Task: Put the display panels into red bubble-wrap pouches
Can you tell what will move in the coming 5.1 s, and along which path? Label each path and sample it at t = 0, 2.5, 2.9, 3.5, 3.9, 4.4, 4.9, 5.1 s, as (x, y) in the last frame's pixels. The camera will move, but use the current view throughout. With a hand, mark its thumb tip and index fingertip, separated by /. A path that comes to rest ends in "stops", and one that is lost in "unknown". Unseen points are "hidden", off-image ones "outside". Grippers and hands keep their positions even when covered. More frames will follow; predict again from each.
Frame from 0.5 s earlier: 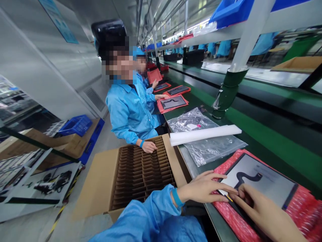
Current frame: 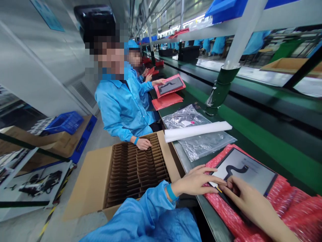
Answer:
display panel with black front and silver back: hidden hidden hidden outside (308, 204) (233, 179) (237, 184) (237, 184)
red bubble-wrap pouch: (301, 215) hidden (259, 180) (237, 192) (233, 188) stops

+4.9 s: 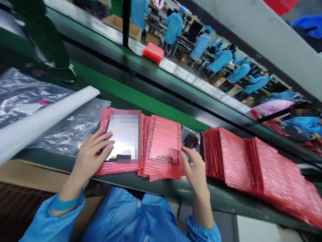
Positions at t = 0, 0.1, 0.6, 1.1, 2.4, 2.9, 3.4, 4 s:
black curved flex cable: hidden hidden hidden (193, 140) (112, 135) (113, 134) (115, 131) (119, 133)
left hand: (110, 146)/(114, 142) (109, 156)/(114, 151) (110, 156)/(114, 154) (110, 155)/(112, 154) (110, 156)/(109, 152) (111, 155)/(109, 152) (112, 158)/(112, 143) (111, 159)/(114, 148)
right hand: (181, 154)/(180, 150) (190, 155)/(192, 153) (189, 151)/(192, 154) (196, 145)/(198, 146) (110, 149)/(120, 150) (113, 149)/(121, 150) (113, 150)/(121, 146) (124, 157)/(114, 152)

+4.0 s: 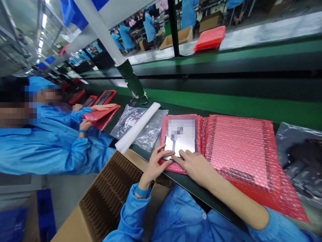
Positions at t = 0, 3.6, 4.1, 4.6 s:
red bubble-wrap pouch: (241, 153) (189, 132) (180, 146) (179, 145)
left hand: (170, 160)/(172, 152) (129, 143)/(158, 133) (167, 126)/(161, 118) (173, 141)/(174, 130)

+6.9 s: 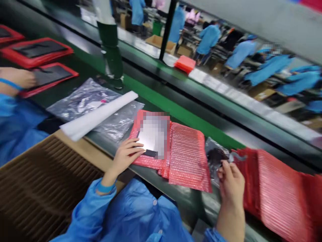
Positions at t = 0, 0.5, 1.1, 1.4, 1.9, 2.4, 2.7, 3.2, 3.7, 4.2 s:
black curved flex cable: (234, 157) (140, 130) (151, 128) (151, 129) (151, 130) (150, 130) (152, 129) (149, 130) (148, 135) (145, 130)
left hand: (143, 151)/(145, 151) (143, 152)/(142, 146) (144, 152)/(141, 145) (144, 152)/(141, 146) (144, 152)/(141, 146) (144, 152)/(141, 146) (144, 152)/(141, 146) (144, 152)/(141, 146) (143, 152)/(147, 142) (145, 151)/(149, 144)
right hand: (224, 160)/(222, 164) (143, 144)/(146, 146) (143, 146)/(148, 148) (144, 146)/(149, 148) (144, 145)/(148, 148) (144, 145)/(147, 147) (145, 146)/(148, 148) (144, 147)/(147, 148) (145, 150)/(150, 146) (149, 156)/(143, 149)

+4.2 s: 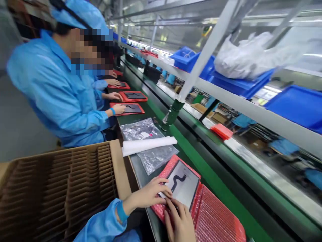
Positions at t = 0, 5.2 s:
red bubble-wrap pouch: (217, 220) (178, 198)
left hand: (169, 203)/(175, 197) (167, 194)/(168, 178)
right hand: (168, 212)/(164, 199) (205, 227)/(212, 215)

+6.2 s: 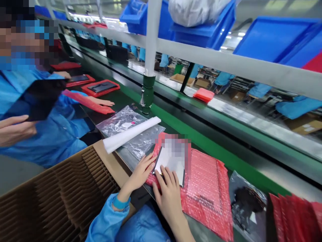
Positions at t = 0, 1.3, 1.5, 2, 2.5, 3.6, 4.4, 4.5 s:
black curved flex cable: hidden hidden hidden (250, 212) (249, 205) (166, 155) stops
left hand: (154, 163)/(158, 155) (156, 174)/(161, 173) (156, 174)/(161, 173) (157, 174)/(161, 173) (156, 173)/(162, 173) (158, 172)/(159, 167) stops
right hand: (157, 182)/(155, 170) (239, 212)/(243, 225) (241, 214)/(247, 229) (257, 225)/(251, 230) (252, 214)/(249, 225) (161, 167)/(169, 173) stops

